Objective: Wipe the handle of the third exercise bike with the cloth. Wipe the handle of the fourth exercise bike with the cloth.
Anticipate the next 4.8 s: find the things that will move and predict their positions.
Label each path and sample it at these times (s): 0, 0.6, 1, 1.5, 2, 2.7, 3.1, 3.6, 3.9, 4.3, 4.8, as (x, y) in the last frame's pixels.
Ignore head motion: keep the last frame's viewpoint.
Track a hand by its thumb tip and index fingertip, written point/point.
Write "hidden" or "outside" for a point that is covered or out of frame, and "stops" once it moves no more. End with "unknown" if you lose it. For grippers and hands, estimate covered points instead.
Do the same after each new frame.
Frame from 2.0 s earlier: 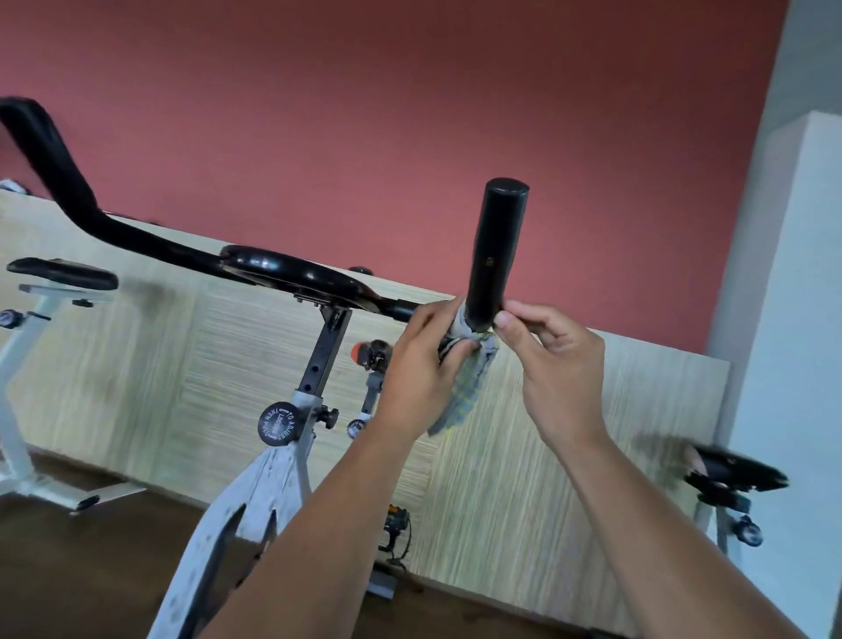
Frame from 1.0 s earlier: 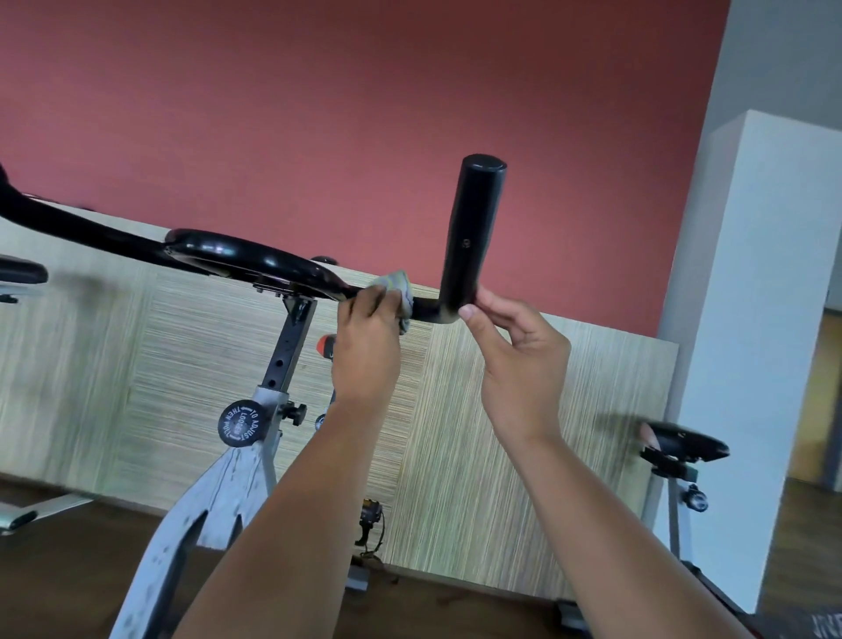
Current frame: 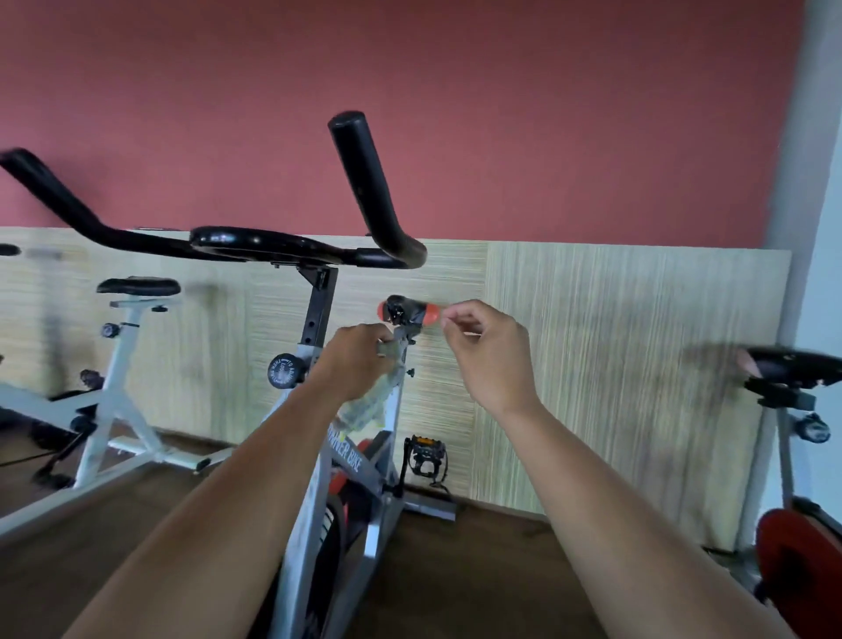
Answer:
grey and yellow checked cloth: (372, 390) (462, 454) (539, 411) (671, 284) outside outside outside outside outside outside outside
left hand: (388, 356)/(392, 350) (476, 428)/(479, 420) (542, 384)/(548, 381) (675, 253)/(665, 251) outside outside outside outside outside outside outside
right hand: (446, 321)/(438, 318) (522, 441)/(522, 453) (594, 391)/(596, 412) (812, 258)/(812, 293) outside outside outside outside outside outside outside

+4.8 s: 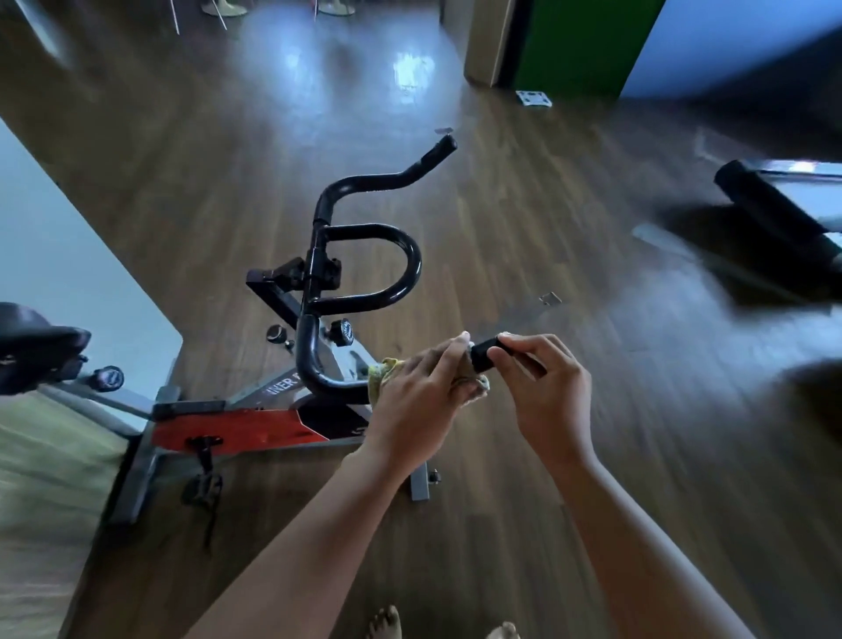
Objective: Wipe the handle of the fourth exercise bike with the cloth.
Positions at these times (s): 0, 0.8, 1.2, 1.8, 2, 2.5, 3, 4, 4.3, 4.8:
grey and yellow checked cloth: (424, 377) (375, 390) (380, 386) (328, 385) (329, 387) (316, 388) (314, 346) (315, 350) (323, 375) (316, 352)
left hand: (479, 383)/(463, 340) (407, 394)/(406, 366) (420, 388)/(417, 360) (327, 372)/(314, 358) (331, 382)/(315, 364) (311, 366)/(294, 347) (317, 355)/(323, 342) (312, 336)/(301, 316) (318, 361)/(302, 339) (315, 338)/(300, 316)
right hand: (494, 355)/(499, 340) (492, 354)/(498, 342) (492, 354)/(499, 341) (440, 344)/(442, 344) (371, 378)/(373, 374) (366, 387)/(365, 384) (364, 389)/(364, 385) (366, 389)/(369, 389) (366, 389)/(370, 389) (370, 384)/(366, 383)

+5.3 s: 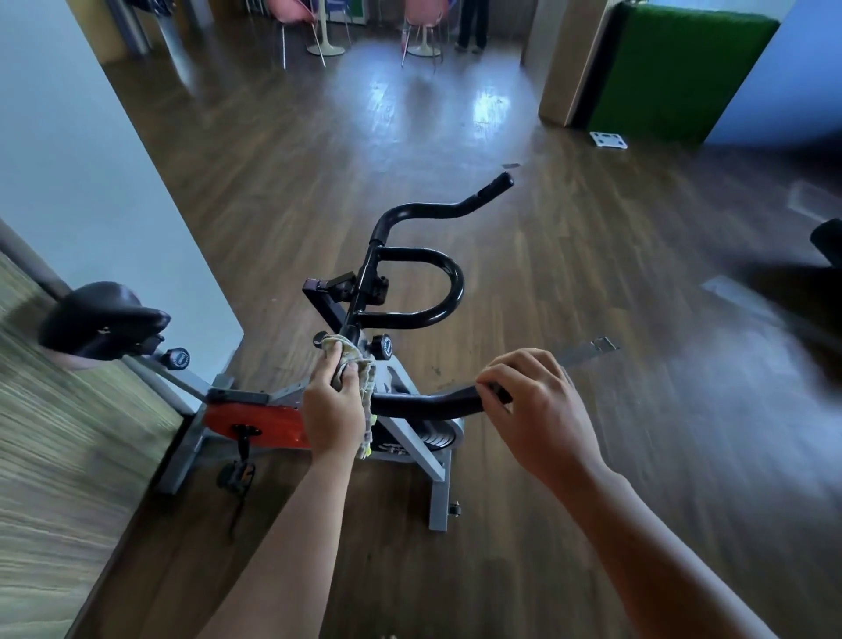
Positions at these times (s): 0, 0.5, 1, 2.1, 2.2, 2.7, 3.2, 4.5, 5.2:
grey and yellow checked cloth: (357, 382) (397, 410) (395, 400) (518, 411) (531, 408) (545, 400) (479, 437) (408, 379) (376, 380)
left hand: (353, 365)/(339, 346) (386, 394)/(359, 380) (386, 392)/(365, 379) (495, 391)/(470, 379) (508, 391)/(484, 379) (536, 394)/(514, 371) (465, 417)/(467, 387) (388, 402)/(396, 394) (418, 401)/(393, 397)
right hand: (483, 389)/(483, 386) (504, 391)/(498, 382) (511, 392)/(506, 379) (530, 373)/(515, 371) (529, 369)/(514, 365) (526, 371)/(520, 372) (517, 367)/(515, 374) (399, 353)/(390, 342) (374, 366)/(351, 382)

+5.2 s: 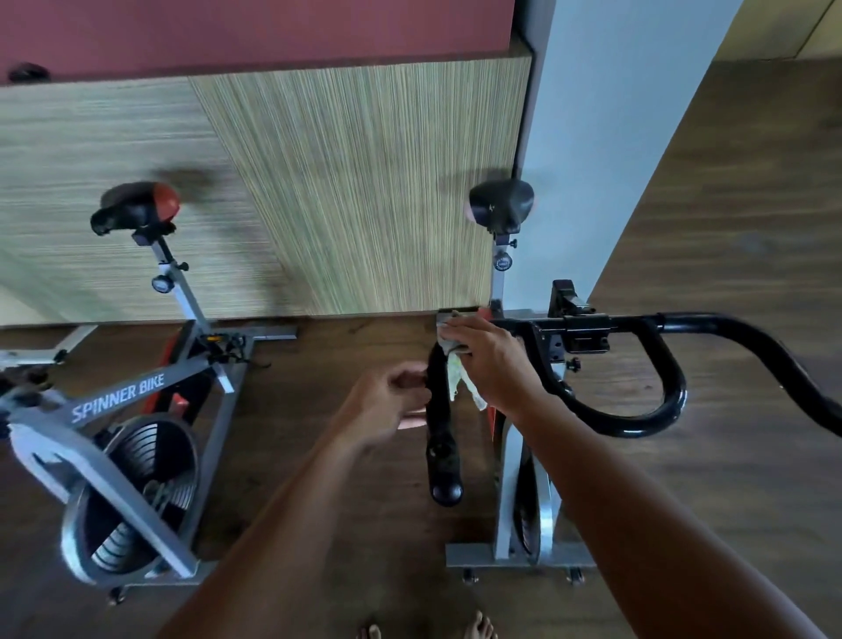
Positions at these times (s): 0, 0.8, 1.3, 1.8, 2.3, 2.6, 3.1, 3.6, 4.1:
grey and yellow checked cloth: (458, 358) (476, 461) (470, 513) (452, 571) (455, 550) (456, 505) (461, 508) (444, 512) (444, 512)
left hand: (435, 393)/(438, 372) (423, 412)/(429, 399) (429, 424)/(434, 406) (423, 457)/(438, 443) (441, 503)/(454, 465) (446, 486)/(454, 457) (435, 492)/(449, 445) (395, 475)/(447, 433) (445, 511)/(444, 525)
right hand: (471, 352)/(443, 334) (463, 429)/(449, 398) (473, 471)/(462, 439) (477, 520)/(468, 504) (487, 515)/(485, 490) (483, 475)/(479, 458) (478, 486)/(486, 482) (463, 509)/(479, 502) (452, 485)/(455, 488)

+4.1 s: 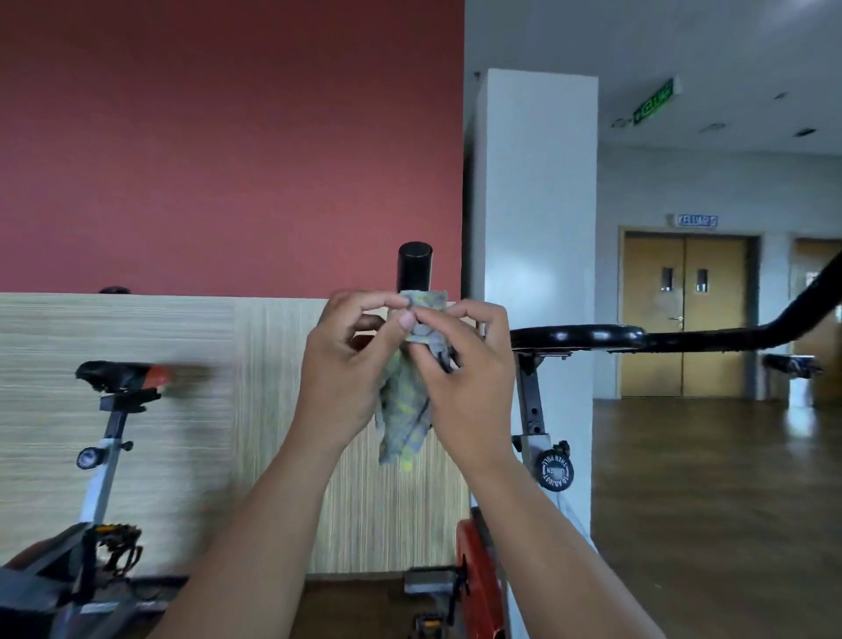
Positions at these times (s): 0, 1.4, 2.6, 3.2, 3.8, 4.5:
grey and yellow checked cloth: (410, 369) (414, 332) (411, 374) (420, 380) (434, 383) (478, 378)
left hand: (411, 314)/(410, 302) (392, 334)/(387, 299) (410, 358)/(383, 336) (406, 359)/(385, 344) (417, 355)/(396, 350) (461, 355)/(449, 357)
right hand: (420, 343)/(423, 308) (431, 305)/(428, 291) (431, 307)/(429, 299) (446, 313)/(443, 309) (543, 342)/(534, 335) (545, 342)/(536, 335)

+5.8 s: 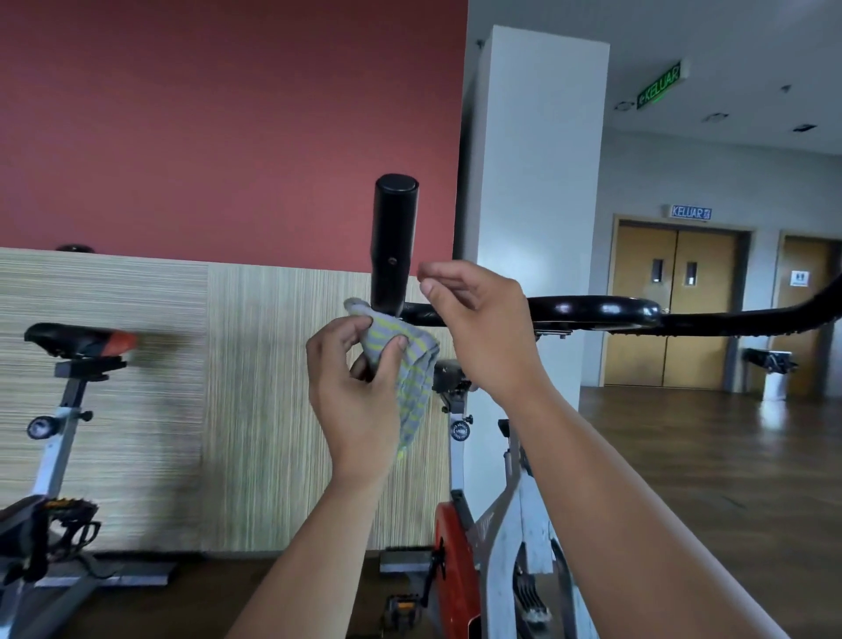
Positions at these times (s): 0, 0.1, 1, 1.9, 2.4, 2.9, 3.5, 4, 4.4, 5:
grey and yellow checked cloth: (404, 369) (402, 361) (380, 272) (374, 350) (404, 369) (400, 389) (444, 472) (543, 555) (618, 532) outside
left hand: (394, 340)/(369, 319) (390, 330)/(365, 305) (388, 247)/(356, 202) (382, 325)/(367, 295) (408, 327)/(397, 318) (401, 348)/(393, 338) (469, 419)/(463, 394) (588, 506)/(575, 481) (642, 485)/(641, 471) outside
right hand: (430, 283)/(420, 270) (426, 275)/(412, 265) (425, 232)/(421, 219) (412, 285)/(408, 268) (410, 293)/(404, 285) (438, 317)/(431, 315) (541, 441)/(533, 459) (628, 500)/(635, 517) (741, 482)/(741, 501) outside

